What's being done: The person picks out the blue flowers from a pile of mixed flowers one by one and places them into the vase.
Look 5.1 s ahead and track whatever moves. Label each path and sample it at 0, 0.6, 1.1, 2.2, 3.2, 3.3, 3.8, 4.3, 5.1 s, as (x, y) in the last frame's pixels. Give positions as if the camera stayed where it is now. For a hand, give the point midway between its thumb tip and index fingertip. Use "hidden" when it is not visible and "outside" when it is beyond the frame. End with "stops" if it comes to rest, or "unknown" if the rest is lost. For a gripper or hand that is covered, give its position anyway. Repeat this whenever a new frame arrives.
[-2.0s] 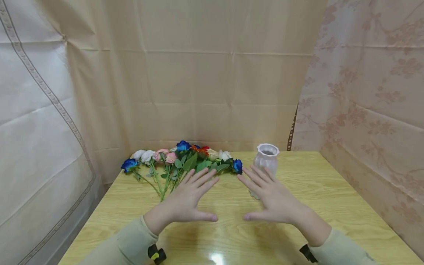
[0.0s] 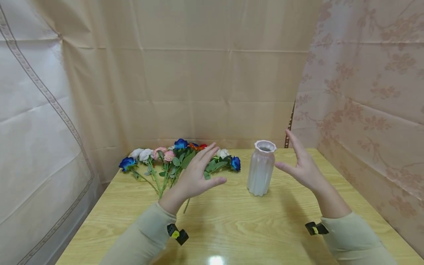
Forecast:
left hand: (224, 161) (226, 161) (228, 162) (232, 162) (234, 165) (234, 164) (230, 161) (223, 154) (210, 150)

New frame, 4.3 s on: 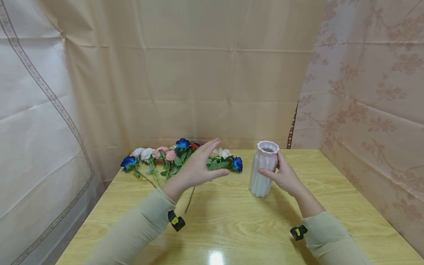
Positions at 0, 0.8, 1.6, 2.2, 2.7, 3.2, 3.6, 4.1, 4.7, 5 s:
blue rose with leafy stem: (221, 166) (221, 166) (221, 166) (221, 166) (221, 166) (221, 166) (223, 165) (226, 171) stops
left hand: (226, 155) (213, 150) (211, 152) (214, 161) (215, 170) (213, 176) (212, 178) (211, 181) (210, 181) (211, 178)

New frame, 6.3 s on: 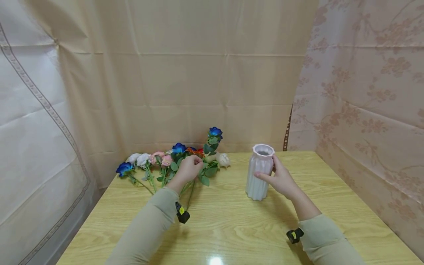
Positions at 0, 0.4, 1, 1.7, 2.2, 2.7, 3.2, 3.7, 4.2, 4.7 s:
blue rose with leafy stem: (208, 150) (202, 145) (196, 143) (194, 147) (192, 149) (192, 148) (192, 145) (192, 143) (195, 143) (198, 145)
left hand: (204, 163) (202, 161) (199, 161) (196, 165) (194, 168) (194, 168) (193, 165) (193, 163) (195, 163) (198, 165)
right hand: (261, 162) (261, 162) (260, 162) (261, 162) (260, 162) (263, 159) (271, 147) (271, 137) (264, 134) (254, 135)

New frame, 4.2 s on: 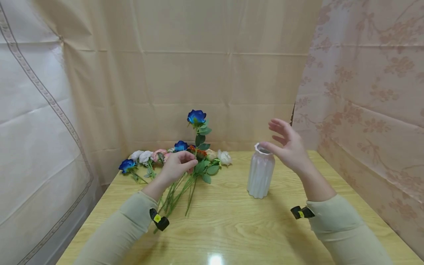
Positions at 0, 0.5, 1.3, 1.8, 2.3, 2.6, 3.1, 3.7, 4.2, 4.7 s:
blue rose with leafy stem: (197, 141) (200, 143) (203, 145) (204, 147) (207, 149) (209, 149) (213, 150) (220, 152) stops
left hand: (197, 161) (200, 162) (203, 165) (205, 167) (208, 170) (208, 170) (212, 171) (220, 173) (223, 174) (224, 174)
right hand: (267, 132) (257, 133) (240, 140) (232, 145) (228, 149) (225, 153) (222, 157) (220, 161) stops

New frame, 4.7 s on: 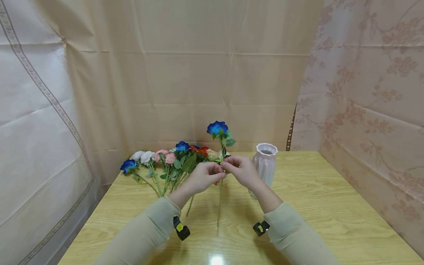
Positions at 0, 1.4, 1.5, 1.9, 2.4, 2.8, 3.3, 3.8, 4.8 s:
blue rose with leafy stem: (222, 155) (230, 144) (231, 143) (238, 135) (255, 124) (271, 120) (290, 117) (300, 115) (322, 101)
left hand: (225, 174) (215, 169) (216, 168) (217, 164) (221, 162) (223, 160) (228, 156) (236, 156) (246, 151)
right hand: (223, 164) (231, 157) (232, 155) (238, 147) (253, 135) (267, 130) (283, 125) (294, 121) (313, 108)

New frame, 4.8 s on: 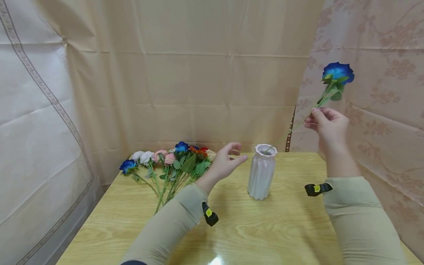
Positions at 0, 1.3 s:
blue rose with leafy stem: (321, 102) (312, 101)
right hand: (312, 109) (303, 111)

